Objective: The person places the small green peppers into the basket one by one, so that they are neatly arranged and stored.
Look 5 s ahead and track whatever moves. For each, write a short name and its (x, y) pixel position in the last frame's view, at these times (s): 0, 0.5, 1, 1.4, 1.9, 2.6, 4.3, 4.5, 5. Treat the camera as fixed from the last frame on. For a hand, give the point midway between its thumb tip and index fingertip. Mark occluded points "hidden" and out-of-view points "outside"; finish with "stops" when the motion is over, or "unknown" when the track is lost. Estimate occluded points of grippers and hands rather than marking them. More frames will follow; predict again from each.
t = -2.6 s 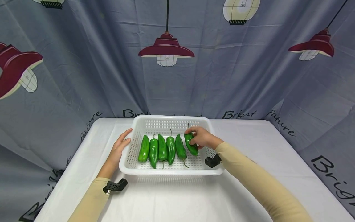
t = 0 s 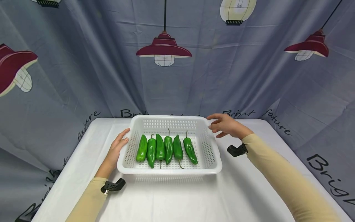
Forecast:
right hand: (212, 123) (225, 128) (221, 138) (215, 146) (212, 150) (211, 149) (211, 150) (212, 148) (220, 134)

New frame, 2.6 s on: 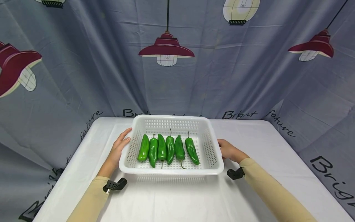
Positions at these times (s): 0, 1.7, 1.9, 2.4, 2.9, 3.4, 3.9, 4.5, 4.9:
stubby green pepper: hidden hidden hidden (223, 140) (215, 131) (201, 138) (197, 142) (196, 143) (195, 145)
right hand: (213, 149) (212, 150) (213, 149) (222, 134) (215, 125) (198, 132) (195, 136) (194, 137) (193, 139)

